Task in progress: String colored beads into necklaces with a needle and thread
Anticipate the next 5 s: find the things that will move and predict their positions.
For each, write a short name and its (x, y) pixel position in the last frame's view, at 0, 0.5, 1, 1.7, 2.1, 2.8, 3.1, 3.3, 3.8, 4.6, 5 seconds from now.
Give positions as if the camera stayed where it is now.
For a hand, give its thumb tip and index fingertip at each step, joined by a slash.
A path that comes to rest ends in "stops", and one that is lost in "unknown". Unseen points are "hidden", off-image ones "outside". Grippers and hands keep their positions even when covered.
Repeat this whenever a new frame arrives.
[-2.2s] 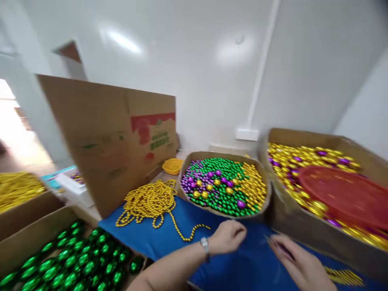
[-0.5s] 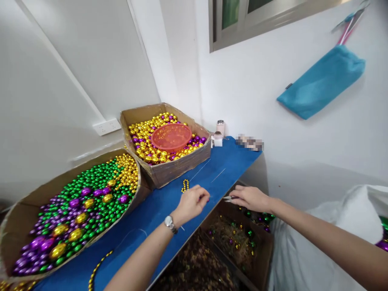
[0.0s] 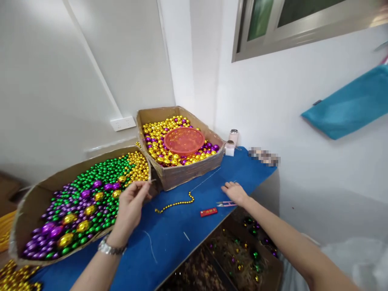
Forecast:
long beading needle: hidden hidden (150, 236) (150, 237) (151, 238) (149, 243) (147, 246) (164, 245) (164, 137) (177, 132) (161, 146)
short gold bead strand on thread: (176, 204) (180, 208) (176, 212) (177, 212) (178, 212) (179, 211) (180, 210) (181, 209) (185, 198) (194, 201) (188, 206)
left hand: (151, 184)/(151, 185) (152, 221)/(156, 224) (140, 238)/(145, 241) (141, 240)/(147, 243) (142, 240)/(147, 244) (143, 238)/(148, 238) (141, 233)/(141, 240) (139, 227)/(139, 231) (133, 203)/(136, 208) (150, 247)/(157, 243) (112, 260)/(118, 259)
right hand: (224, 196)/(222, 190) (214, 192)/(211, 193) (159, 243)/(153, 242) (159, 243)/(153, 242) (160, 243)/(153, 243) (155, 247)/(151, 247) (149, 250)/(147, 253) (151, 237)/(146, 232) (152, 152)/(157, 158) (175, 139)/(179, 145) unknown

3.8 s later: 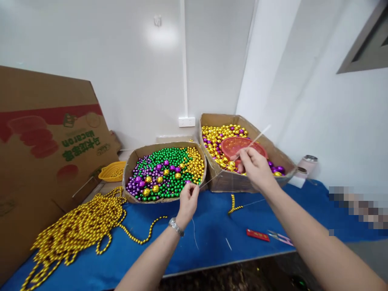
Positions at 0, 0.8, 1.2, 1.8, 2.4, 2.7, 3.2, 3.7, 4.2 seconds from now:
long beading needle: (255, 141) (260, 138) (240, 148) (213, 159) (190, 201) (188, 206) (183, 209) (216, 181) (229, 175)
short gold bead strand on thread: (233, 205) (236, 212) (230, 189) stops
left hand: (199, 186)/(198, 192) (195, 231)/(200, 230) (169, 222)/(172, 224) (149, 242)/(151, 247) (131, 223)/(134, 223) (119, 219)/(123, 208) (135, 229)/(134, 228) (147, 213)/(144, 215) (245, 260)/(251, 264)
right hand: (240, 150)/(237, 157) (258, 145)/(256, 152) unknown

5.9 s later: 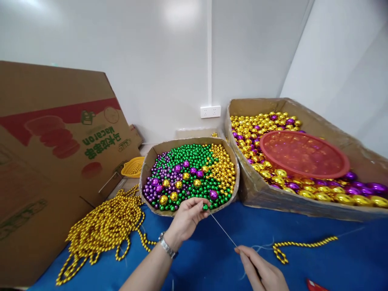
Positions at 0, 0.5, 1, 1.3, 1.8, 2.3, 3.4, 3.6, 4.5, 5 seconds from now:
long beading needle: (224, 230) (224, 232) (234, 224) (228, 227) (226, 229) (227, 224) (224, 233) (224, 236) (224, 237) (228, 229)
small green bead: (206, 207) (208, 211) (244, 240) (241, 243) (237, 245) (240, 240) (233, 244) (232, 245) (233, 251) (241, 252)
large purple bead: (213, 195) (213, 195) (211, 196) (210, 197) hidden hidden (186, 200) stops
large gold bead: (197, 184) (197, 184) (197, 184) (197, 184) (196, 184) (203, 197) (210, 220) (211, 223) (225, 240) (233, 238)
left hand: (204, 203)/(208, 202) (208, 210)/(210, 206) (216, 199)/(223, 192) (206, 192)/(208, 190) (200, 194)/(201, 186) (204, 196)/(206, 187) (213, 223)/(211, 210) (215, 226)/(212, 213) (224, 247)/(222, 227) (183, 196)/(186, 191)
right hand: (243, 256)/(235, 248) (246, 258)/(237, 250) (253, 254)/(245, 246) (249, 257)/(240, 248) (248, 259)/(237, 247) (248, 254)/(240, 243) (243, 258)/(234, 246) (242, 259)/(233, 247) (239, 260)/(232, 254) (246, 262)/(240, 255)

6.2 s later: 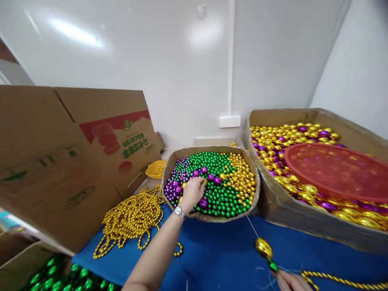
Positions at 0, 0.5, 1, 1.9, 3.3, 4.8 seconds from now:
long beading needle: hidden hidden hidden (237, 255) outside hidden
short gold bead strand on thread: (336, 279) (336, 279) (336, 279) (336, 279) (322, 277) outside
small green bead: hidden hidden hidden (251, 273) (269, 247) (269, 247)
large gold bead: hidden hidden hidden (244, 265) (261, 241) (259, 261)
small purple bead: hidden hidden (209, 207) (238, 258) (254, 241) (251, 264)
left hand: (202, 182)/(205, 181) (184, 179)/(184, 178) (208, 204)/(210, 203) (232, 242)/(233, 246) (252, 241)/(260, 240) (206, 211)/(207, 200)

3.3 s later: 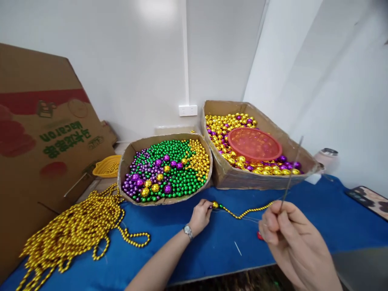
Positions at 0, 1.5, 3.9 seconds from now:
short gold bead strand on thread: (247, 213) (255, 224) hidden
large purple bead: (168, 189) (172, 188) (178, 189)
large gold bead: (215, 205) (213, 219) hidden
small purple bead: (211, 207) (208, 223) hidden
left hand: (210, 208)/(215, 205) (171, 196)/(172, 185) outside

